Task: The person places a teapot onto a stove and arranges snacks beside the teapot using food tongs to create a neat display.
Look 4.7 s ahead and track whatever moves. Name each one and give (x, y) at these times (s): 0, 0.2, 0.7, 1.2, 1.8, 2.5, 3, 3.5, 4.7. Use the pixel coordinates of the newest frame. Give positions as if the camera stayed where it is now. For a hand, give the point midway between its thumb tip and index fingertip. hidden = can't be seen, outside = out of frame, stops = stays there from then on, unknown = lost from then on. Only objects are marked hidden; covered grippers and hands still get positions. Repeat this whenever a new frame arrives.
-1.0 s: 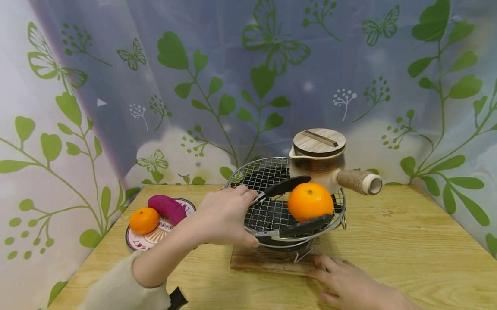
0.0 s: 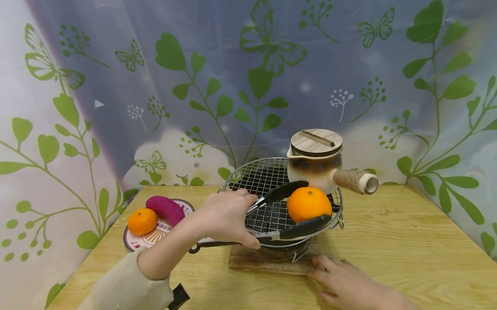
black and steel food tongs: (271, 235) (271, 236) (268, 238) (259, 237) (236, 225) (196, 221) (173, 226) (153, 229) (135, 238)
left hand: (258, 219) (258, 219) (256, 218) (248, 215) (231, 205) (191, 206) (171, 212) (149, 219) (127, 231)

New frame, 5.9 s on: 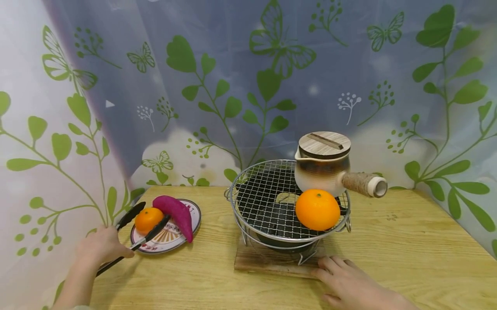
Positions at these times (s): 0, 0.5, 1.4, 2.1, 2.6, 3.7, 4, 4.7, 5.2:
black and steel food tongs: (140, 243) (141, 242) (139, 244) (137, 241) (137, 236) (152, 226) (161, 223) (172, 218) (180, 214)
orange mandarin: (149, 221) (149, 221) (150, 219) (149, 215) (148, 209) (170, 194) (178, 192) (193, 185) (202, 180)
left hand: (133, 240) (135, 240) (135, 245) (133, 242) (130, 235) (148, 219) (155, 216) (168, 208) (173, 204)

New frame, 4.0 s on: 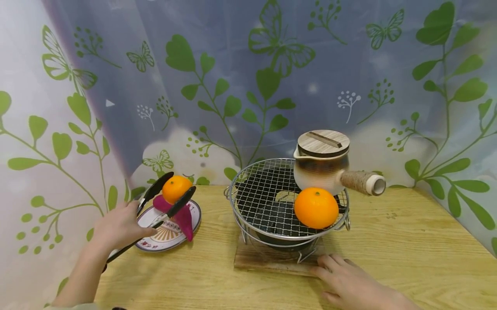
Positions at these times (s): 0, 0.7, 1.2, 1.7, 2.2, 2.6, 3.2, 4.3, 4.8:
black and steel food tongs: (161, 221) (172, 217) (180, 213) (188, 210) (196, 213) (207, 217) (217, 227) (229, 238) (233, 239)
orange mandarin: (177, 190) (191, 184) (201, 179) (212, 176) (225, 178) (237, 182) (252, 193) (269, 207) (272, 210)
left hand: (155, 214) (168, 207) (173, 203) (179, 200) (189, 201) (198, 203) (210, 210) (221, 220) (225, 221)

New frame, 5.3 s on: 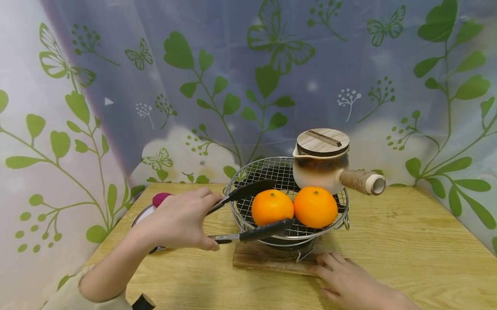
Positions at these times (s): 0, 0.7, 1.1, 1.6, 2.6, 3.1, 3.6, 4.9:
black and steel food tongs: (231, 238) (226, 236) (222, 233) (219, 225) (193, 203) (184, 200) (175, 204) (168, 216)
left hand: (223, 219) (219, 217) (215, 213) (212, 207) (188, 191) (179, 193) (170, 199) (162, 219)

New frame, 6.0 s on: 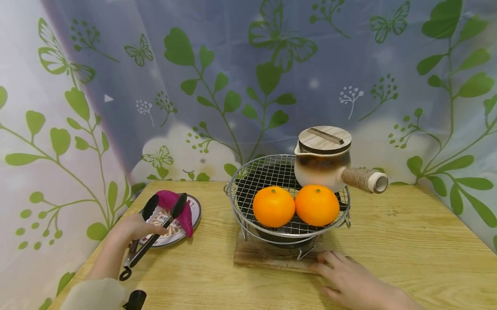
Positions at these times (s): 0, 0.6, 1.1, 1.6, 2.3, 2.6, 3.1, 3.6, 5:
black and steel food tongs: (165, 224) (167, 224) (167, 225) (168, 226) (165, 225) (166, 222) (176, 219) (178, 221) (165, 228)
left hand: (160, 225) (161, 226) (163, 227) (164, 226) (163, 227) (162, 222) (172, 216) (178, 220) (169, 227)

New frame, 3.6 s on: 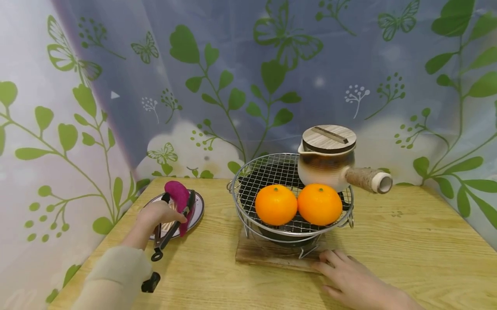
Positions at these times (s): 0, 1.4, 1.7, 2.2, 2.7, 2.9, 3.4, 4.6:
black and steel food tongs: (181, 218) (169, 224) (169, 224) (172, 222) (171, 220) (169, 220) (166, 214) (174, 195)
purple sweet potato: (182, 200) (177, 196) (176, 196) (176, 197) (177, 195) (175, 193) (177, 182) (197, 158)
left hand: (181, 217) (172, 224) (173, 222) (174, 220) (174, 220) (172, 220) (170, 212) (178, 193)

